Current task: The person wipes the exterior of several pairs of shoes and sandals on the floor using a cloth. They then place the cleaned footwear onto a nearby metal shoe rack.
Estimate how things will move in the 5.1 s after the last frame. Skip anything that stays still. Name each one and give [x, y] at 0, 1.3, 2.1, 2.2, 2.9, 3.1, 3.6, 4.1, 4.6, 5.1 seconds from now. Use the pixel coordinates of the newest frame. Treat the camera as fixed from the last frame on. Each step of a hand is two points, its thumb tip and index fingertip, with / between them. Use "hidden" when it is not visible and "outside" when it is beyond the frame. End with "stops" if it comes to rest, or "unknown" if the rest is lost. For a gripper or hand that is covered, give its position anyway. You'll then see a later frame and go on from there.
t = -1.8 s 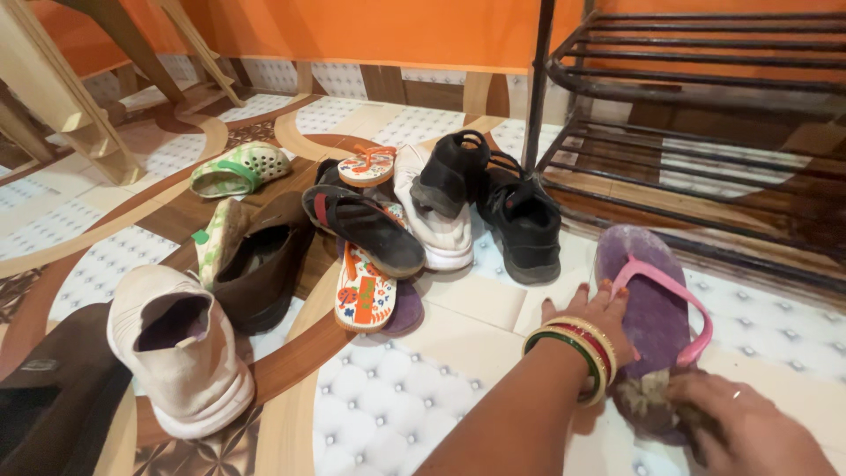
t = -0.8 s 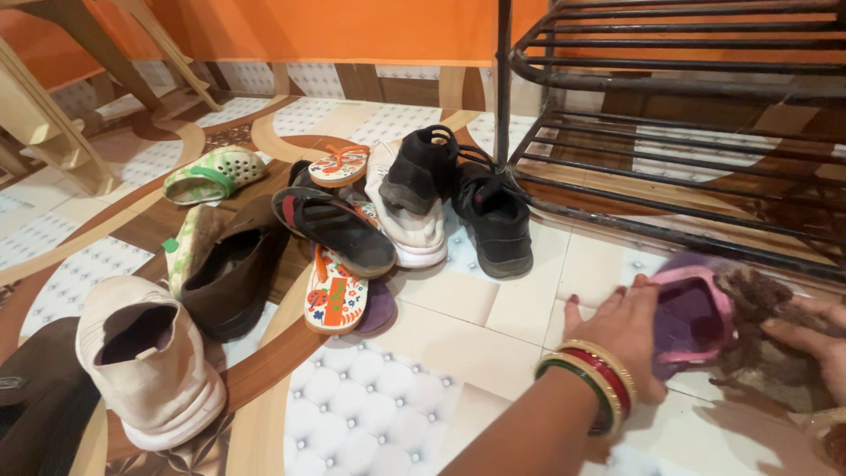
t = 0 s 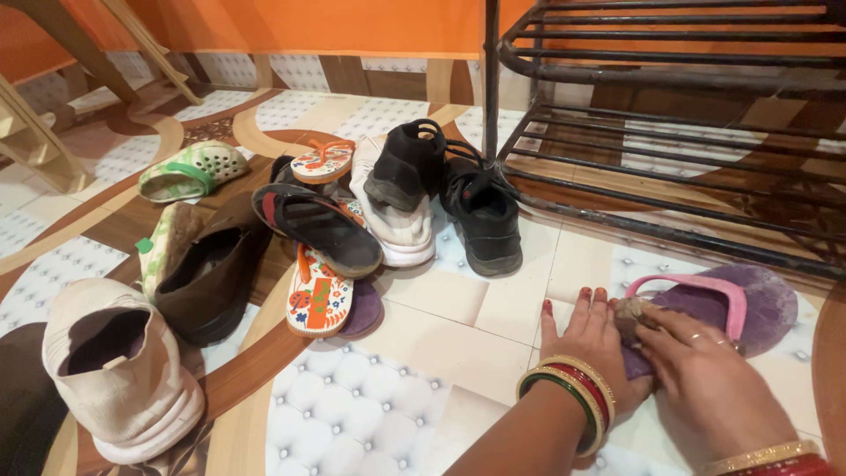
brown cleaning cloth: [634, 321] [641, 344] [660, 340] [661, 340] [774, 322] [767, 311] [678, 332] [711, 322] [656, 340] [742, 324]
right hand: [646, 358]/[642, 331] [659, 405]/[647, 358] [683, 401]/[671, 348] [681, 400]/[672, 350] [804, 330]/[790, 311] [796, 318]/[791, 293] [700, 383]/[681, 349] [748, 339]/[725, 311] [683, 376]/[660, 348] [761, 329]/[760, 307]

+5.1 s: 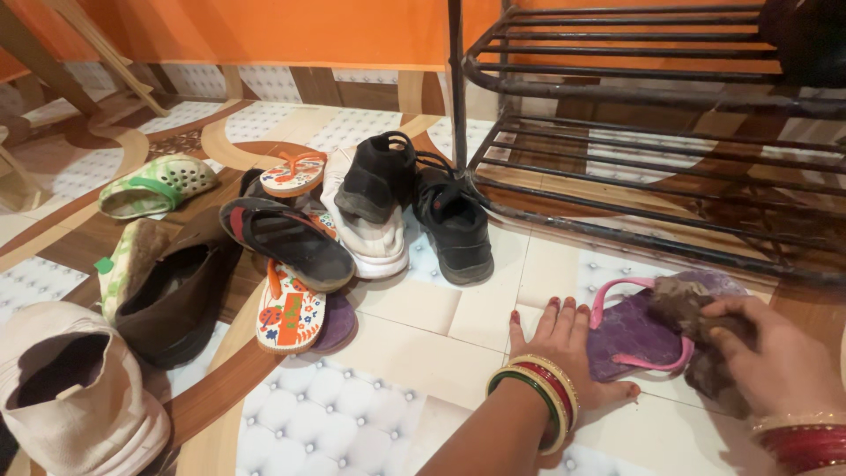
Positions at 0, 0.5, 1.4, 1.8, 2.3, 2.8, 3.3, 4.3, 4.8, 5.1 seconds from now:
purple flip-flop with pink strap: [650, 328] [657, 327] [653, 323] [647, 334] [647, 322] [641, 330] [650, 341] [617, 360] [612, 351] [612, 354]
brown cleaning cloth: [698, 327] [686, 318] [604, 321] [665, 303] [587, 309] [684, 314] [695, 328] [635, 326] [644, 329] [635, 363]
left hand: [637, 394]/[577, 303] [651, 380]/[587, 295] [627, 396]/[605, 349] [636, 400]/[605, 320] [649, 401]/[613, 308] [651, 427]/[599, 317] [670, 413]/[596, 311] [665, 422]/[597, 310] [659, 391]/[600, 300] [638, 397]/[601, 304]
right hand: [714, 330]/[713, 310] [694, 337]/[708, 336] [634, 366]/[614, 309] [691, 321]/[678, 296] [608, 342]/[590, 316] [715, 304]/[691, 285] [712, 320]/[713, 302] [654, 342]/[647, 324] [653, 357]/[657, 339] [634, 389]/[639, 368]

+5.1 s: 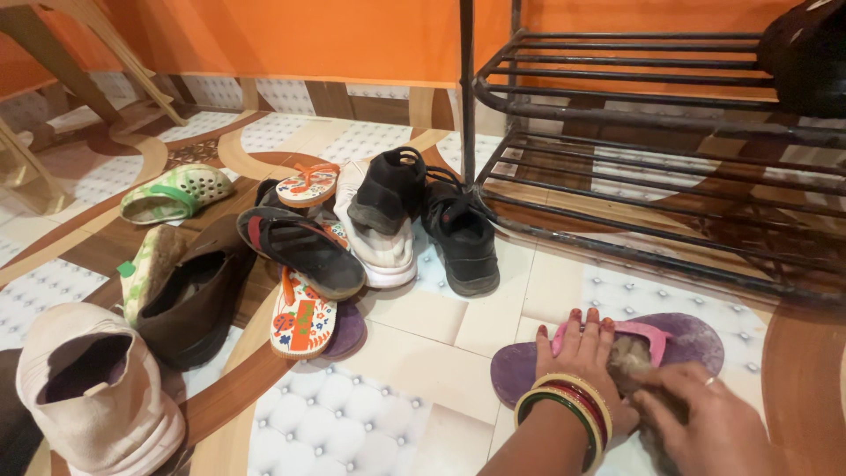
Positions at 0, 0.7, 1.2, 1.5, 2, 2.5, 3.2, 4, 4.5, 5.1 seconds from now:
brown cleaning cloth: [634, 372] [637, 378] [680, 373] [692, 349] [664, 412] [683, 359] [632, 304] [670, 395] [691, 342] [684, 380]
left hand: [637, 405]/[601, 314] [631, 413]/[600, 313] [660, 414]/[601, 313] [655, 406]/[600, 313] [641, 399]/[597, 311] [652, 402]/[599, 313] [651, 403]/[598, 313] [644, 404]/[600, 313] [651, 401]/[596, 313] [658, 402]/[599, 315]
right hand: [633, 397]/[639, 376] [633, 388]/[643, 372] [693, 376]/[693, 357] [704, 331]/[713, 319] [666, 379]/[675, 371] [694, 354]/[692, 349] [645, 302]/[630, 293] [679, 395]/[681, 384] [700, 321]/[697, 308] [696, 369]/[698, 355]

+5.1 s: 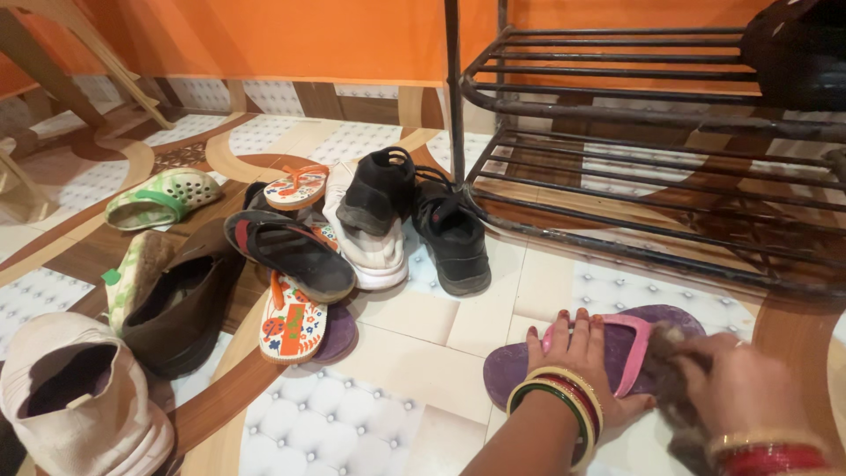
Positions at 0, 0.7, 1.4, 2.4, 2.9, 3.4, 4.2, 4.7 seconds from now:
purple flip-flop with pink strap: [604, 358] [599, 356] [598, 354] [598, 352] [609, 347] [606, 353] [627, 338] [632, 345]
brown cleaning cloth: [671, 377] [649, 361] [656, 358] [673, 390] [647, 394] [664, 382] [656, 334] [639, 341]
left hand: [647, 400]/[588, 314] [623, 347]/[586, 313] [621, 344]/[588, 311] [627, 341]/[585, 307] [647, 372]/[582, 305] [565, 436]/[580, 353] [657, 408]/[604, 301] [626, 430]/[635, 356]
right hand: [683, 365]/[685, 352] [662, 387]/[659, 360] [695, 385]/[659, 343] [704, 393]/[689, 371] [652, 385]/[656, 361] [680, 374]/[676, 354] [680, 317]/[674, 310] [644, 329]/[650, 308]

